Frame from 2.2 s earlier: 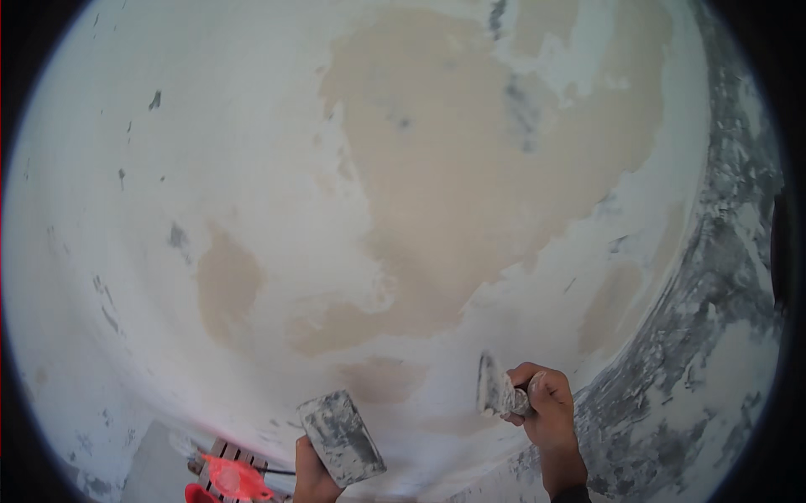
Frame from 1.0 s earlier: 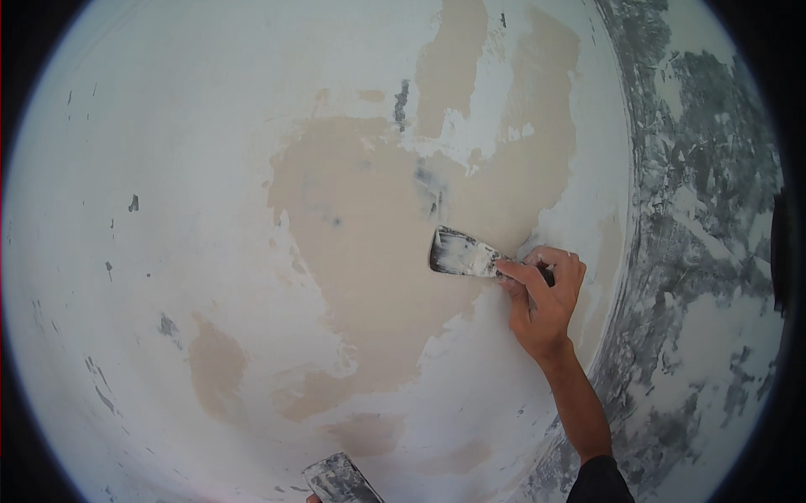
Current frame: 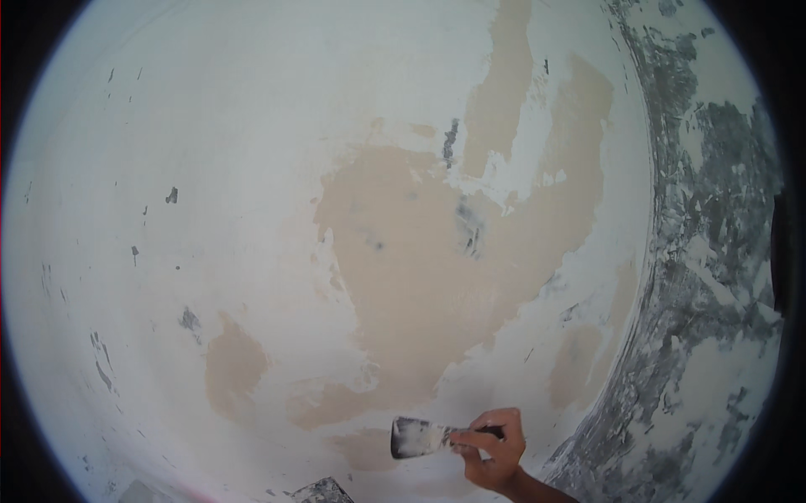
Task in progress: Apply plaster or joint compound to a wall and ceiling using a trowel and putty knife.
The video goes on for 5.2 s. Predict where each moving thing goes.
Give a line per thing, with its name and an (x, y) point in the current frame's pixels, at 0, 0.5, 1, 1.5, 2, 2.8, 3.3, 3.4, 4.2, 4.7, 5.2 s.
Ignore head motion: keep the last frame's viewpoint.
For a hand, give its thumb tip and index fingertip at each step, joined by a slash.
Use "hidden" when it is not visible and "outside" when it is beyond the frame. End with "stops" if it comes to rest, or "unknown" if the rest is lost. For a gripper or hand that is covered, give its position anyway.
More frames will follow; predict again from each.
rectangular plastering trowel: (321, 493) outside outside outside outside outside (308, 501) (304, 496) (451, 211) (455, 217) (440, 221)
putty knife with black handle: (441, 436) outside outside outside outside (512, 317) (497, 276) (499, 294) (554, 393) (554, 393) (560, 396)
left hand: outside/(331, 493) outside outside outside outside outside outside/(302, 501) (273, 495)/(281, 481) (449, 222)/(480, 200) (484, 244)/(494, 230) (468, 250)/(479, 233)
right hand: (456, 440)/(456, 435) outside outside outside outside (522, 346)/(525, 331) (516, 312)/(518, 291) (516, 330)/(521, 309) (547, 413)/(558, 402) (548, 414)/(557, 402) (554, 415)/(562, 404)

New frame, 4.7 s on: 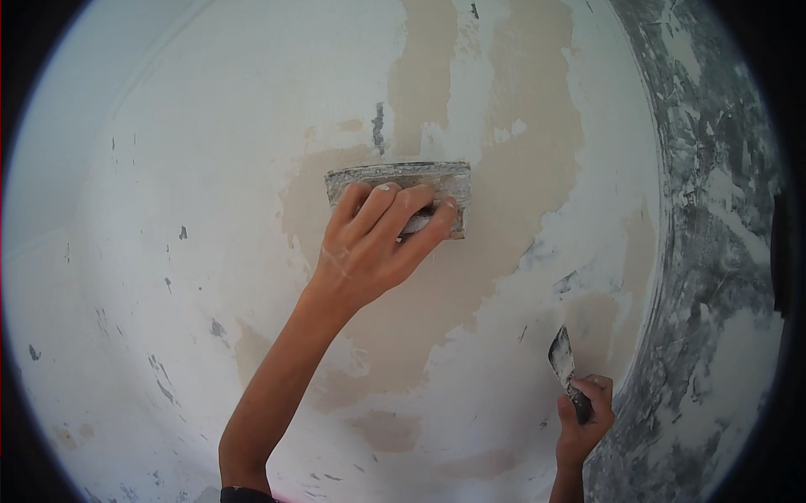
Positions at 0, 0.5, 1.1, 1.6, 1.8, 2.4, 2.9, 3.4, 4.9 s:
rectangular plastering trowel: (398, 200) (387, 207) (391, 209) (339, 149) (381, 224) (371, 214) (385, 252) (396, 196) (335, 265)
putty knife with black handle: (568, 375) (576, 377) (574, 381) (571, 384) (572, 383) (564, 385) (566, 387) (557, 391) (571, 404)
left hand: (442, 221)/(442, 205) (429, 229)/(428, 212) (405, 209)/(408, 185) (354, 152)/(353, 127) (404, 229)/(412, 211) (400, 217)/(401, 197) (408, 257)/(393, 226) (432, 204)/(434, 178) (348, 253)/(358, 237)
right hand: (559, 398)/(573, 385) (567, 400)/(579, 386) (565, 403)/(577, 390) (564, 405)/(575, 393) (564, 405)/(575, 392) (556, 407)/(568, 394) (558, 410)/(570, 397) (547, 412)/(561, 400) (566, 421)/(574, 406)

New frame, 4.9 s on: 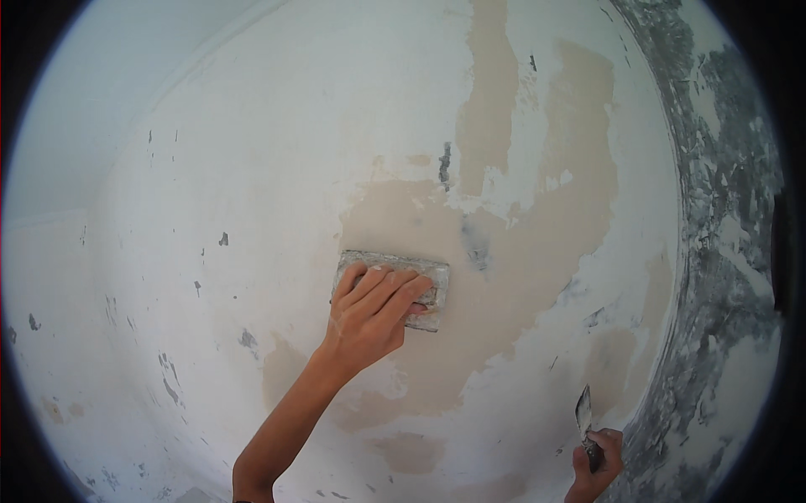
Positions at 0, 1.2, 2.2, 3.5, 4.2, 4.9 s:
rectangular plastering trowel: (390, 290) (285, 336) (292, 350) (397, 480) (409, 479) (398, 470)
putty knife with black handle: (588, 430) (507, 195) (402, 229) (541, 264) (529, 259) (511, 379)
left hand: (402, 281)/(417, 267) (268, 349)/(261, 329) (270, 355)/(271, 333) (371, 469)/(393, 456) (386, 467)/(409, 454) (365, 464)/(388, 445)
right hand: (582, 445)/(590, 431) (552, 217)/(531, 196) (437, 258)/(411, 240) (574, 260)/(578, 263) (568, 259)/(570, 263) (540, 372)/(516, 380)

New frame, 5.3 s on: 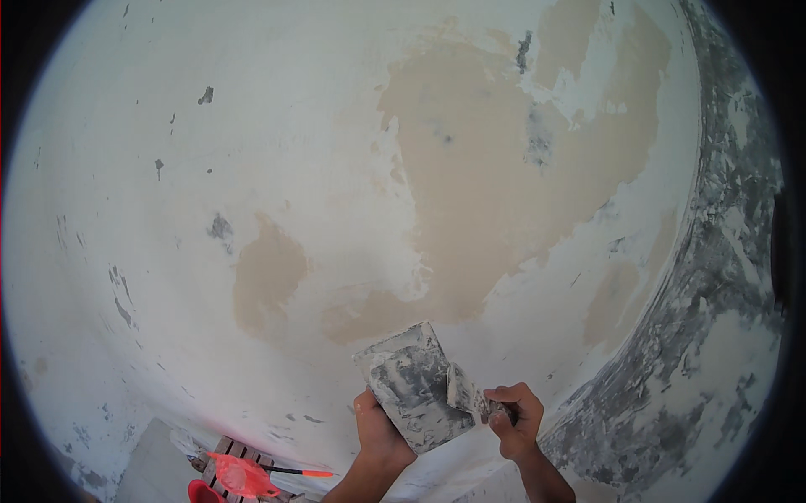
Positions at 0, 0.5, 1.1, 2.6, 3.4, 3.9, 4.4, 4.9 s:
rectangular plastering trowel: (414, 387) (472, 299) (528, 222) (520, 112) (477, 199) (538, 145) (565, 201) (523, 118)
putty knife with black handle: (479, 401) (519, 409) (551, 408) (531, 408) (532, 408) (529, 411) (531, 416) (543, 420)
left hand: (381, 381)/(413, 356) (443, 302)/(438, 263) (547, 242)/(571, 233) (515, 110)/(531, 91) (481, 214)/(497, 195) (528, 145)/(556, 128) (576, 209)/(594, 197) (538, 69)/(502, 68)
right hand: (496, 413)/(491, 393) (532, 420)/(519, 411) (560, 417)/(553, 403) (545, 411)/(531, 410) (545, 413)/(532, 408) (540, 417)/(530, 414) (542, 421)/(531, 419) (554, 428)/(543, 426)

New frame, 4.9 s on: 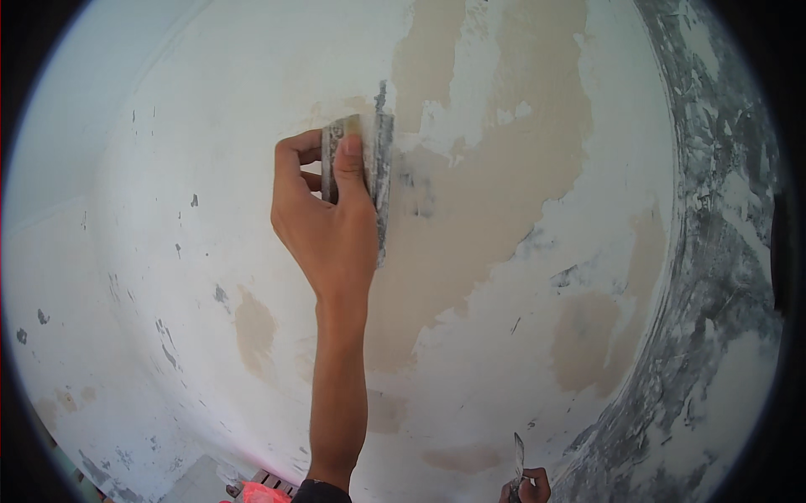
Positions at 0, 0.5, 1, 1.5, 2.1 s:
rectangular plastering trowel: (363, 182) (476, 163) (403, 169) (519, 328) (523, 251)
putty knife with black handle: (519, 469) (523, 467) (514, 467) (522, 474) (542, 481)
left hand: (352, 133)/(334, 144) (492, 128)/(461, 134) (408, 148)/(379, 144) (547, 332)/(557, 315) (550, 258)/(559, 239)
right hand: (530, 478)/(520, 475) (533, 475)/(524, 472) (527, 475)/(518, 468) (532, 484)/(523, 478) (550, 495)/(541, 486)

